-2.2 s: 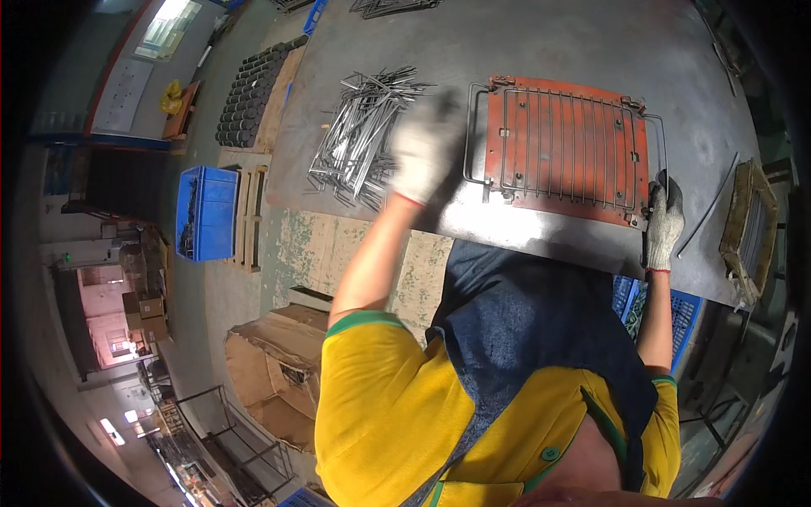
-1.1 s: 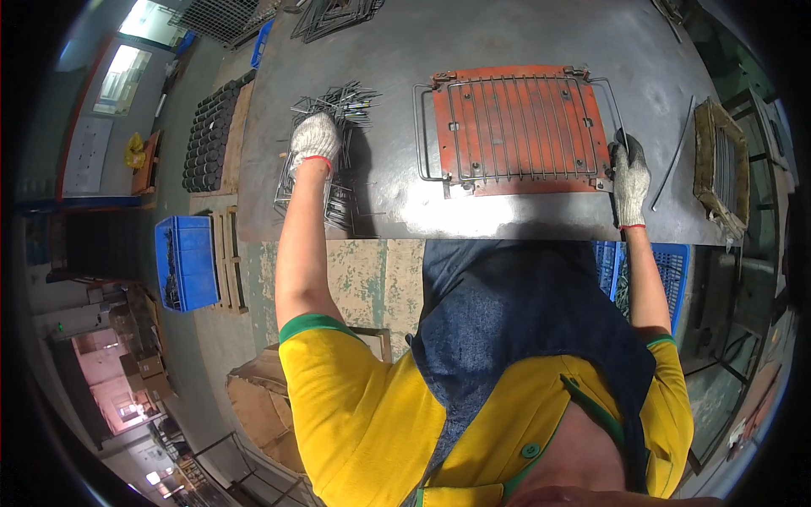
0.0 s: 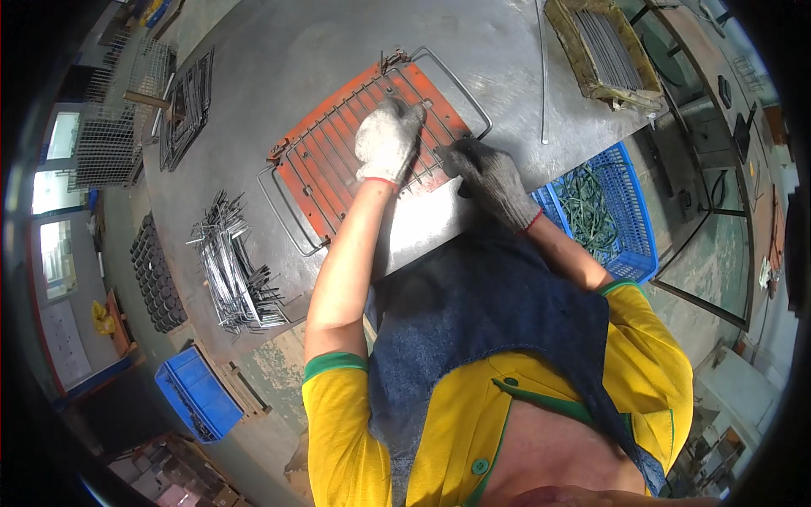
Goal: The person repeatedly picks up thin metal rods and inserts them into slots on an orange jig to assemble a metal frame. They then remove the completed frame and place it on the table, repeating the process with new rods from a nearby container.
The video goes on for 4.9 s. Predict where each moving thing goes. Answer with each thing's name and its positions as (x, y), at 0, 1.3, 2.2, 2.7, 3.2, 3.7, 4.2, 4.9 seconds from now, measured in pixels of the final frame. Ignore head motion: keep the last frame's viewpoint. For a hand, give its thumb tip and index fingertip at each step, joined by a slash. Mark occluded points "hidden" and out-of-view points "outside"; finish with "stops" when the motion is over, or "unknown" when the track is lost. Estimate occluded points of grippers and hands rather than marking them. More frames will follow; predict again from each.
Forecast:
red-orange jig with wire frame: (370, 152) (370, 152) (370, 152) (370, 152) (370, 152) (370, 152) (377, 154) (434, 13)
bent metal rod: (416, 133) (421, 103) (421, 103) (421, 103) (421, 103) (421, 103) hidden hidden
bent metal rod: hidden hidden (321, 186) (325, 204) (325, 205) (323, 207) hidden hidden
left hand: (422, 108)/(402, 111) (225, 221)/(219, 232) (307, 177)/(313, 174) (340, 188)/(326, 172) (339, 192)/(327, 181) (342, 198)/(327, 184) (311, 236)/(321, 246) (436, 97)/(424, 99)
right hand: (450, 161)/(448, 146) (480, 113)/(471, 99) (384, 200)/(377, 190) (379, 237)/(368, 222) (376, 240)/(371, 227) (363, 250)/(364, 234) (448, 210)/(441, 191) (445, 205)/(439, 188)

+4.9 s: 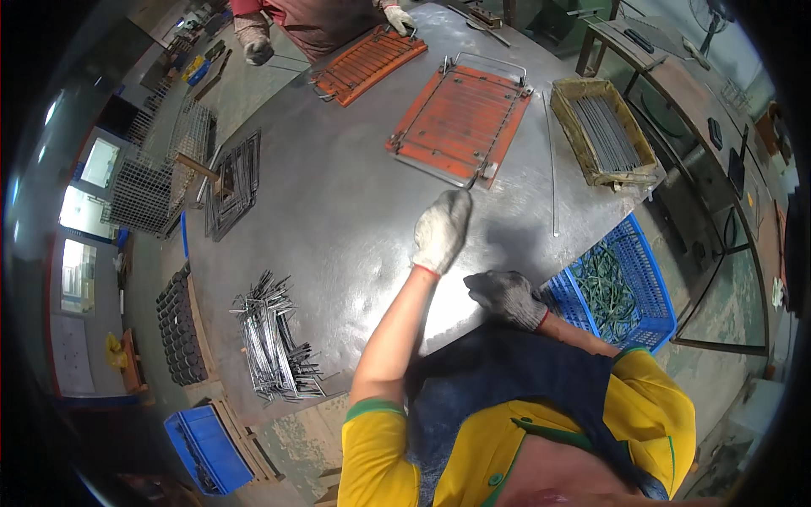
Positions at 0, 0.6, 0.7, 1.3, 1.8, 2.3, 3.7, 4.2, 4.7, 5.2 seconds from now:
orange jig with wire frame: (370, 63) (370, 63) (370, 63) (370, 63) (325, 163) (339, 184) (397, 251) (403, 243) stops
bundle of straight metal rods: hidden hidden hidden hidden hidden hidden (606, 119) (481, 246) (430, 265) (429, 277)
left hand: (466, 202)/(455, 203) (358, 260)/(350, 247) (357, 256)/(348, 243) (357, 250)/(347, 240) (316, 208)/(310, 221) (313, 252)/(296, 245) (335, 309)/(313, 292) (407, 267)/(381, 245) (438, 279)/(436, 257) (445, 286)/(445, 286)
right hand: (473, 297)/(468, 281) (456, 249)/(458, 242) (455, 248)/(457, 241) (456, 247)/(460, 239) (457, 249)/(461, 241) (482, 208)/(476, 189) (600, 126)/(596, 132) (479, 255)/(471, 250) (442, 287)/(441, 285) (451, 304)/(440, 296)

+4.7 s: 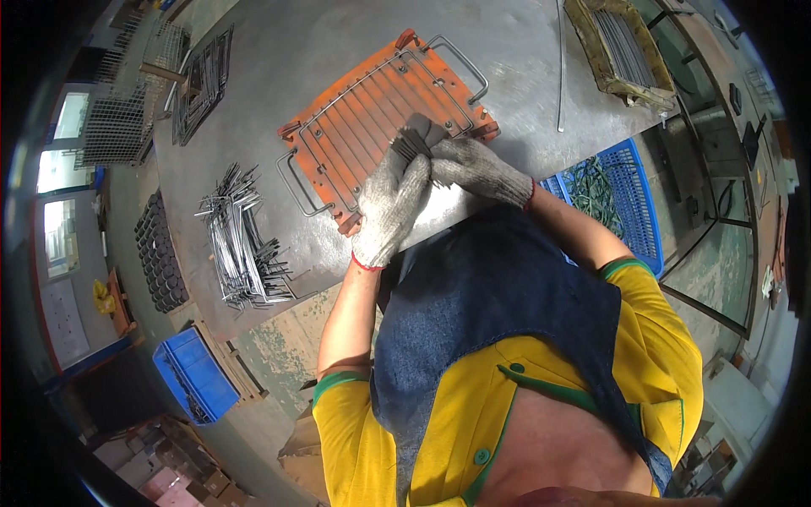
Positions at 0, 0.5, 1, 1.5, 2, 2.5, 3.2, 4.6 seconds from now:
bundle of straight metal rods: (414, 143) (412, 158) (406, 93) (405, 92) (407, 110) (415, 118) (404, 115) (377, 133)
left hand: (424, 157)/(422, 133) (431, 169)/(430, 170) (409, 88)/(422, 91) (416, 95)/(404, 113) (426, 101)/(410, 75) (438, 106)/(433, 77) (405, 124)/(401, 101) (404, 133)/(388, 99)
right hand: (428, 170)/(426, 169) (436, 191)/(425, 183) (430, 157)/(413, 145) (426, 143)/(417, 138) (443, 129)/(444, 124) (465, 88)/(465, 73) (464, 84)/(465, 73) (472, 76)/(473, 67)

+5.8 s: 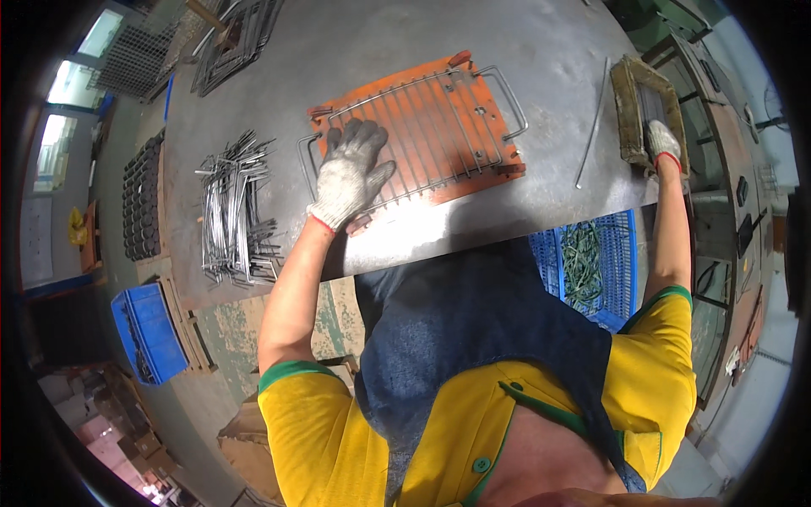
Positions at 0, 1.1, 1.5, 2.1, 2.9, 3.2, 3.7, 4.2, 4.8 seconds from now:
straight metal rod: hidden (409, 147) (366, 159) (360, 161) hidden hidden hidden hidden hidden
bent metal rod: hidden hidden hidden hidden hidden (195, 194) (463, 125) (477, 118) (477, 115)
left hand: (391, 166)/(383, 136) (361, 147)/(357, 133) (359, 142)/(358, 127) (364, 145)/(360, 128) (238, 213)/(237, 210) (198, 186)/(196, 186) (450, 107)/(457, 109) (469, 110)/(460, 94) (476, 112)/(467, 95)
right hand: (649, 126)/(650, 131) (422, 156)/(420, 149) (378, 180)/(386, 172) (380, 182)/(378, 167) (380, 188)/(376, 171) (384, 183)/(379, 163) (475, 171)/(473, 165) (479, 160)/(480, 164) (486, 160)/(487, 159)

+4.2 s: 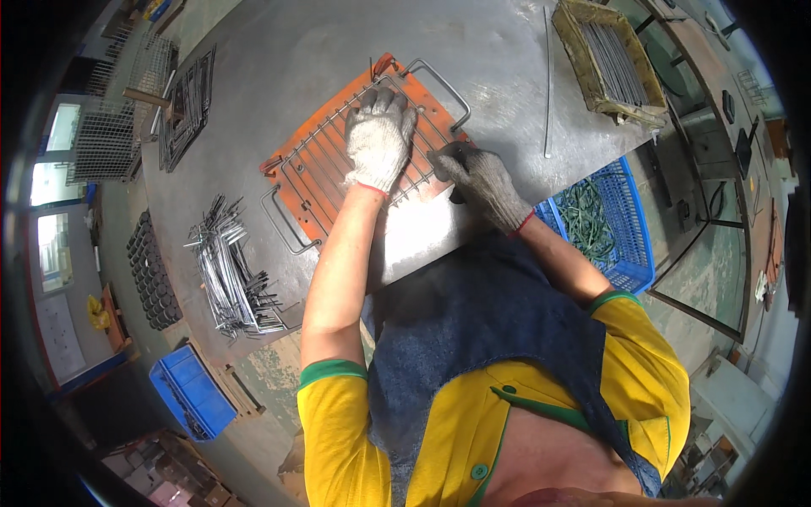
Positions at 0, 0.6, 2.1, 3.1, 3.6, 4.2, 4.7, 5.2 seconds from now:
bent metal rod: hidden hidden (224, 277) (309, 215) (319, 207) (317, 207) (322, 201) (317, 199)
left hand: (412, 112)/(400, 98) (419, 112)/(406, 97) (235, 263)/(227, 268) (295, 195)/(309, 191) (327, 193)/(313, 181) stops
right hand: (433, 161)/(441, 162) (442, 159)/(446, 155) (469, 123)/(461, 108) (376, 249)/(342, 226) (369, 247)/(358, 235) (355, 255)/(350, 243) (310, 169)/(302, 157) (299, 172)/(285, 161)

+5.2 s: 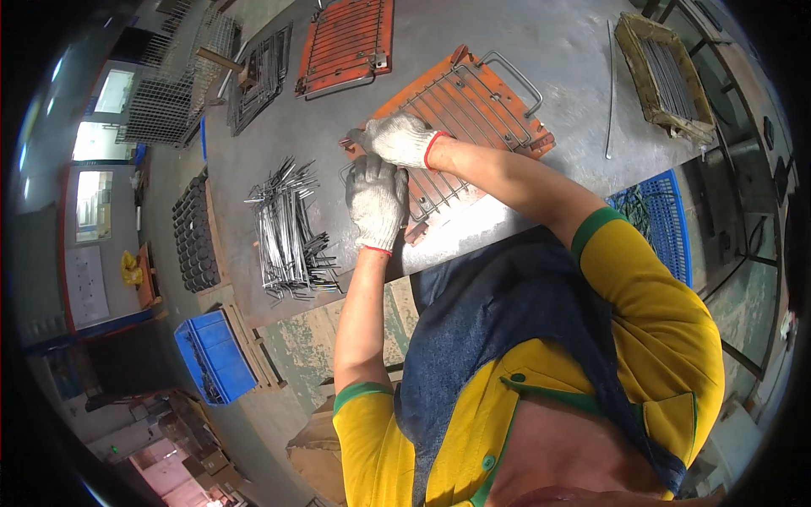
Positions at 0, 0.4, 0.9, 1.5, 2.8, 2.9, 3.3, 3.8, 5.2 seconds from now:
red-orange jig with wire frame: (346, 42) (346, 42) (346, 42) (346, 42) (421, 162) (423, 162) (430, 146) (432, 142) (443, 144)
orange jig with wire frame: (447, 139) (447, 139) (451, 145) outside outside outside outside outside hidden
bundle of straight metal rods: hidden hidden hidden hidden hidden hidden (668, 62) (666, 63) (465, 144)
left hand: (403, 172)/(392, 160) (406, 174)/(393, 161) (375, 202)/(386, 220) (381, 75)/(396, 71) (347, 223)/(367, 231) (348, 221)/(367, 228) (344, 203)/(362, 205) (343, 191)/(359, 203) (503, 147)/(503, 138)
right hand: (377, 146)/(363, 134) (369, 152)/(357, 145) (532, 203)/(518, 181) (528, 208)/(517, 185) (637, 73)/(637, 71) (644, 73)/(644, 72) (666, 72)/(662, 78) (661, 72)/(663, 76) (488, 203)/(487, 198)

